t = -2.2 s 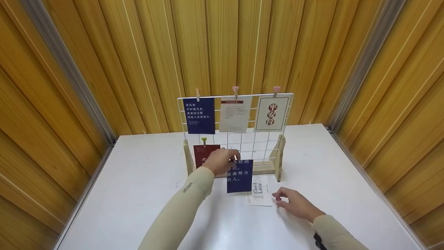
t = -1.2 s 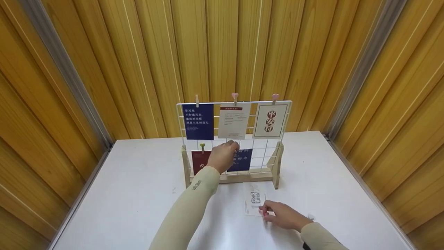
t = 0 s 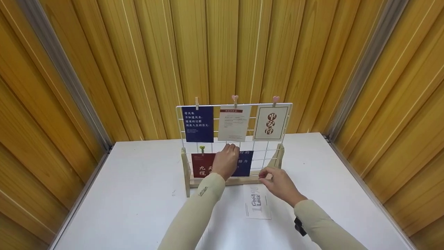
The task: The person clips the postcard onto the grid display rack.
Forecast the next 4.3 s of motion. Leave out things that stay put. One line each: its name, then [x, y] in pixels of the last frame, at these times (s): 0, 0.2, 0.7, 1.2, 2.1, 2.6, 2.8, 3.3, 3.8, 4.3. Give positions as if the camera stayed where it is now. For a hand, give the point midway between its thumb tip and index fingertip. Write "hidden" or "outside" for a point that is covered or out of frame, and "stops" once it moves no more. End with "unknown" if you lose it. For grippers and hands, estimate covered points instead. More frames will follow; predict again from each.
small clothespin with pink decoration: [261, 178] [258, 170] [250, 155] [247, 151] [242, 150] stops
left hand: [238, 155] [238, 155] [238, 155] [239, 155] [240, 155] [240, 155] [239, 155] [240, 154] [254, 168] [259, 193]
right hand: [263, 181] [261, 171] [254, 156] [249, 153] [245, 151] [247, 151] [251, 152] [275, 162] [296, 188] [317, 223]

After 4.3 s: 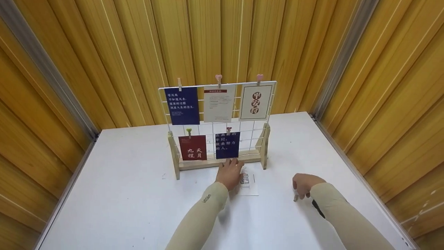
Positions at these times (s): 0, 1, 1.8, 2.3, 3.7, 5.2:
white Good Luck postcard: [247, 181] [247, 191] [248, 193] [247, 193] [254, 178] [254, 142]
small clothespin with pale decoration: [296, 197] [295, 198] [286, 189] [281, 182] [280, 170] [283, 169]
left hand: [247, 171] [247, 180] [247, 183] [247, 176] [255, 164] [253, 135]
right hand: [301, 196] [295, 197] [286, 187] [283, 181] [282, 171] [286, 170]

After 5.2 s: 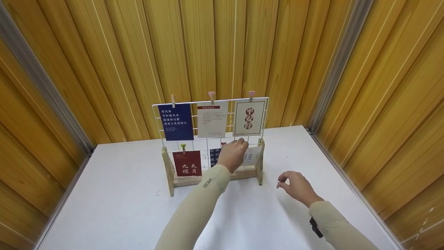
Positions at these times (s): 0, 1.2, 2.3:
small clothespin with pale decoration: [278, 185] [257, 149] [250, 142]
right hand: [282, 186] [260, 150] [254, 145]

